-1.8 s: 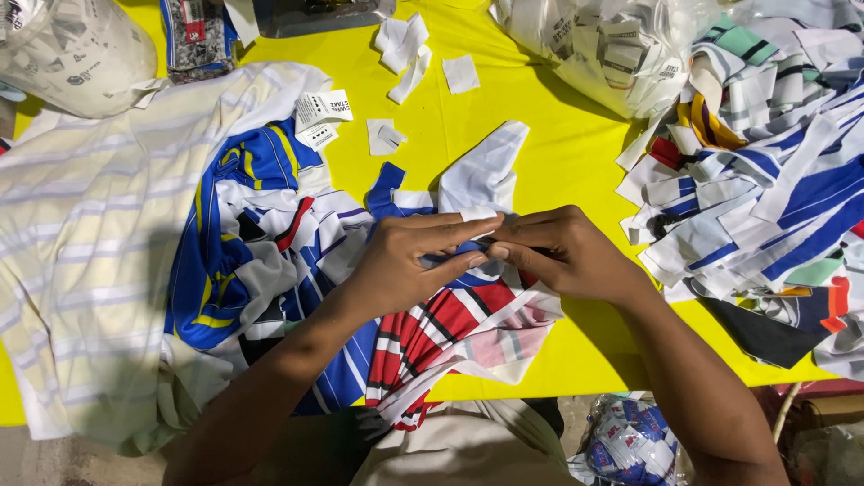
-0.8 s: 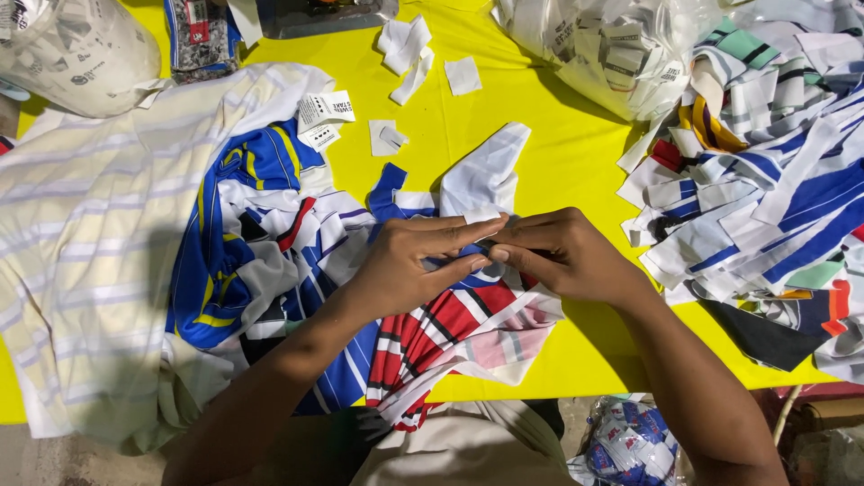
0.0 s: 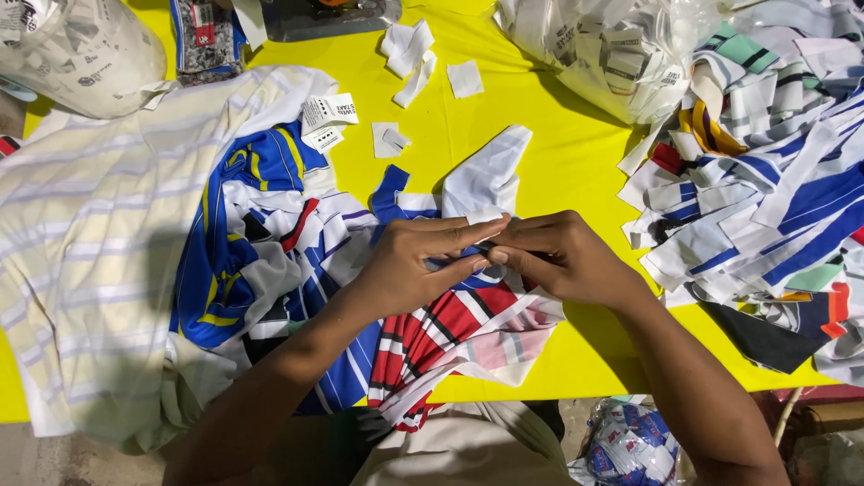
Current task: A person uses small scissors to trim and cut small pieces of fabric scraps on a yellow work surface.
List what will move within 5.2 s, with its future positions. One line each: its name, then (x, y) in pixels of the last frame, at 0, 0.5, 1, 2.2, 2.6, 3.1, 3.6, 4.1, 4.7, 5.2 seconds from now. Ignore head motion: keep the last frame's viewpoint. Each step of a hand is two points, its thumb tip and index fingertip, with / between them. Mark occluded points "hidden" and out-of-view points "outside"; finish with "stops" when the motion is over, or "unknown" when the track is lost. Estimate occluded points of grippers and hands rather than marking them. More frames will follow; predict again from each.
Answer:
black thread snips: (520, 250) (522, 251) (525, 250) (528, 232) (551, 188) (544, 213) (582, 230) stops
small white fabric square: (485, 220) (487, 222) (489, 221) (471, 210) (464, 234) (448, 220) (471, 253) (476, 237) (393, 138) (387, 142)
long blue fabric strip with pale edge: (462, 258) (464, 260) (465, 261) (464, 248) (450, 272) (450, 272) (450, 272) (450, 272) (443, 252) (443, 253)
left hand: (488, 259)/(511, 221) (490, 261)/(514, 225) (491, 263)/(516, 225) (469, 246)/(491, 209) (466, 235)/(480, 220) (450, 226)/(468, 207) (472, 254)/(486, 234) (457, 238)/(468, 228) (381, 139)/(389, 126) (435, 199)/(443, 195)
right hand: (496, 253)/(472, 247) (493, 254)/(468, 248) (493, 255)/(469, 251) (510, 237)/(488, 221) (550, 207)/(545, 174) (554, 215)/(545, 200) (487, 251)/(470, 230) (496, 247)/(487, 231) (484, 247)/(467, 231) (467, 260)/(459, 250)

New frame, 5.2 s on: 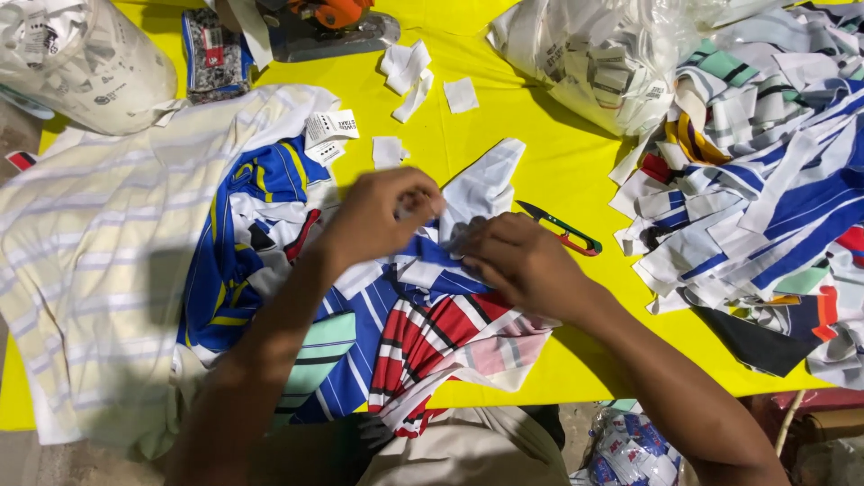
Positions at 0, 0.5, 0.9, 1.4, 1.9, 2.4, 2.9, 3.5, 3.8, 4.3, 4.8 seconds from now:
long blue fabric strip with pale edge: (439, 259) (487, 229) (486, 225) (467, 252) (493, 230) (481, 265) (490, 259) (493, 264) (491, 266) (542, 249) (634, 222)
left hand: (431, 208)/(439, 205) (461, 252)/(461, 249) (433, 224)/(449, 196) (472, 254)/(490, 245) (472, 250)/(472, 230) (485, 265)/(500, 249) (482, 264)/(498, 253) (492, 277)/(483, 259) (502, 277)/(493, 283) (500, 306)/(456, 302) (538, 290)/(567, 284)
right hand: (462, 266)/(456, 257) (556, 198)/(545, 185) (600, 184)/(582, 178) (488, 270)/(477, 207) (548, 216)/(533, 194) (484, 252)/(468, 213) (498, 265)/(493, 249) (528, 261)/(482, 217) (512, 263)/(486, 239) (608, 210)/(597, 197) (761, 162)/(768, 148)

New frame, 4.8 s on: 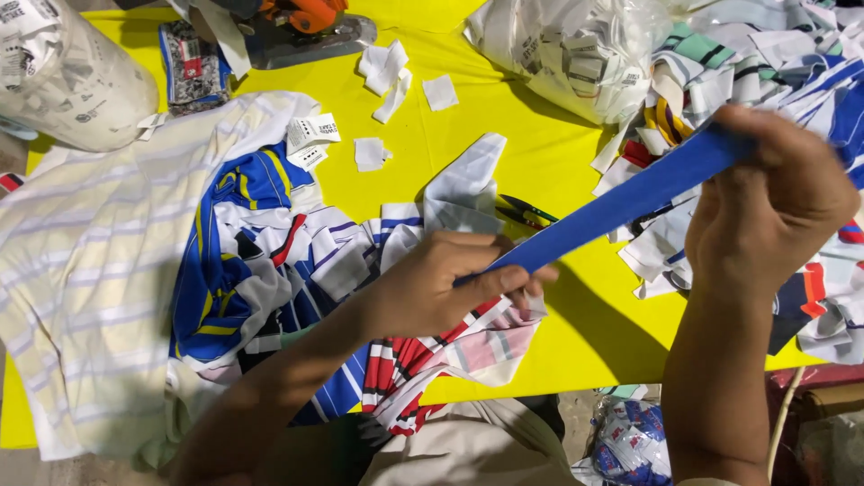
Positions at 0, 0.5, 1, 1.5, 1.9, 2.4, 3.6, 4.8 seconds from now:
black thread snips: (532, 216) (532, 216) (532, 216) (532, 216) (526, 213) (530, 220) (485, 232) hidden
long blue fabric strip with pale edge: (614, 207) (726, 163) (797, 150) (744, 180) stops
blue white-striped fabric piece with pale back: (459, 200) (459, 200) (459, 200) (459, 200) (459, 200) (462, 234) (460, 201) (458, 199)
left hand: (519, 279)/(551, 272) (608, 230)/(620, 241) (711, 222)/(715, 222) (670, 271)/(666, 276) (483, 282)/(490, 251) (460, 232)/(450, 252) (467, 276)/(475, 257) (474, 267)/(482, 248)
right hand: (740, 138)/(745, 124) (847, 109)/(811, 116) outside (855, 113)/(843, 74) (534, 231)/(534, 202) (526, 230)/(529, 199) (479, 229)/(472, 222) (462, 239)/(447, 227)

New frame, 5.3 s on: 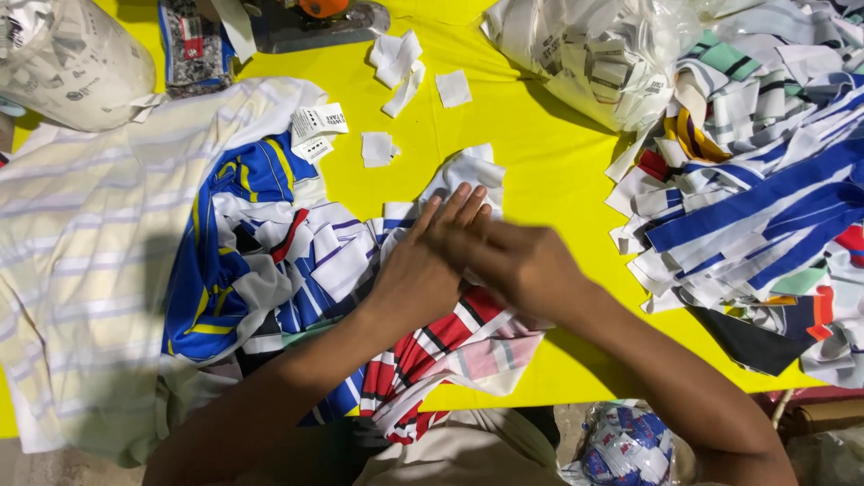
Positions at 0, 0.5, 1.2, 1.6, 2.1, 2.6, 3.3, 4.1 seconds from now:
black thread snips: hidden (513, 206) (524, 243) (515, 264) (528, 240) (509, 258) (547, 207) (535, 251)
blue white-striped fabric piece with pale back: (462, 196) (461, 213) (435, 237) (442, 238) (451, 248) (447, 248) (431, 212) (462, 259)
left hand: (468, 267)/(488, 209) (452, 255)/(482, 238) (385, 204)/(399, 222) (476, 266)/(481, 211) (425, 234)/(427, 234) (472, 275)/(478, 239) (367, 193)/(384, 198) (486, 280)/(478, 268)
right hand: (458, 256)/(438, 236) (512, 210)/(499, 198) (479, 261)/(485, 255) (485, 276)/(485, 278) (496, 253)/(490, 253) (479, 263)/(473, 267) (522, 217)/(510, 205) (492, 264)/(494, 270)

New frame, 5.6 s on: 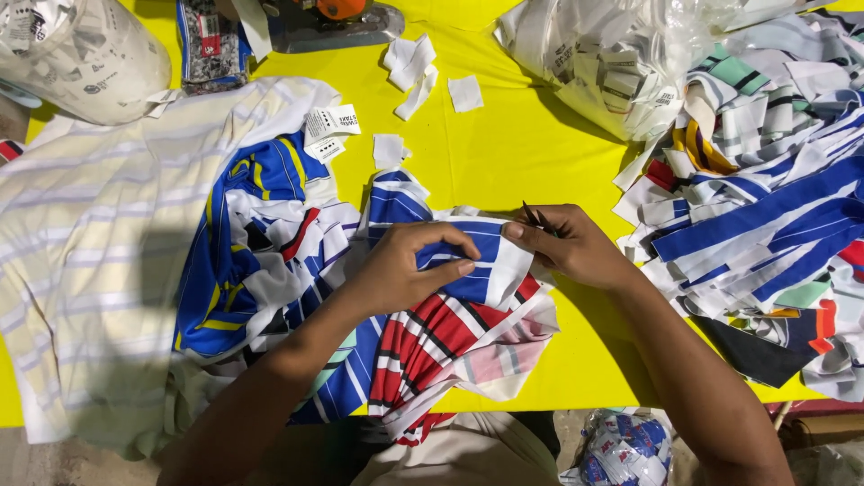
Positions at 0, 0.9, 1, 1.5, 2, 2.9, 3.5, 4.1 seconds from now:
black thread snips: (539, 221) (547, 218) (546, 218) (527, 237) (541, 226) (535, 233) stops
blue white-striped fabric piece with pale back: (466, 257) (466, 246) (466, 246) (451, 234) (460, 232) (460, 238) (461, 237) (460, 253)
left hand: (466, 264)/(477, 256) (471, 271)/(480, 266) (469, 264)/(479, 260) (472, 252)/(479, 233) (465, 242)/(480, 229) (468, 252)/(478, 253) (477, 257)/(479, 245) (445, 236)/(481, 248)
right hand: (507, 228)/(519, 259) (517, 223)/(521, 246) (516, 222)/(520, 243) (490, 256)/(491, 259) (503, 236)/(526, 253) (499, 244)/(520, 267) stops

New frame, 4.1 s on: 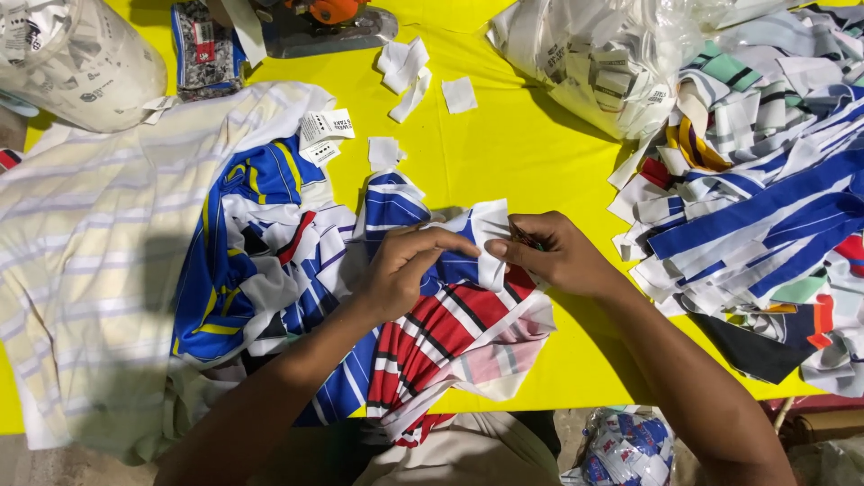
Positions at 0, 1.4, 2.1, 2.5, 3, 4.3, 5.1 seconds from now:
black thread snips: (528, 238) (529, 235) (530, 237) (530, 250) (561, 223) (531, 233) (533, 231)
blue white-striped fabric piece with pale back: (455, 254) (453, 257) (449, 264) (449, 269) (457, 276) (469, 281) (468, 273)
left hand: (440, 237)/(476, 249) (461, 253)/(475, 201) (437, 238)/(467, 236) (442, 232)/(470, 235) (466, 262)/(478, 254) (467, 268)/(497, 281) (484, 283)/(500, 275)
right hand: (493, 249)/(512, 271) (495, 243)/(514, 265) (500, 244)/(521, 263) (489, 268)/(521, 283) (523, 223)/(517, 226) (499, 239)/(499, 257) (494, 236)/(494, 251)

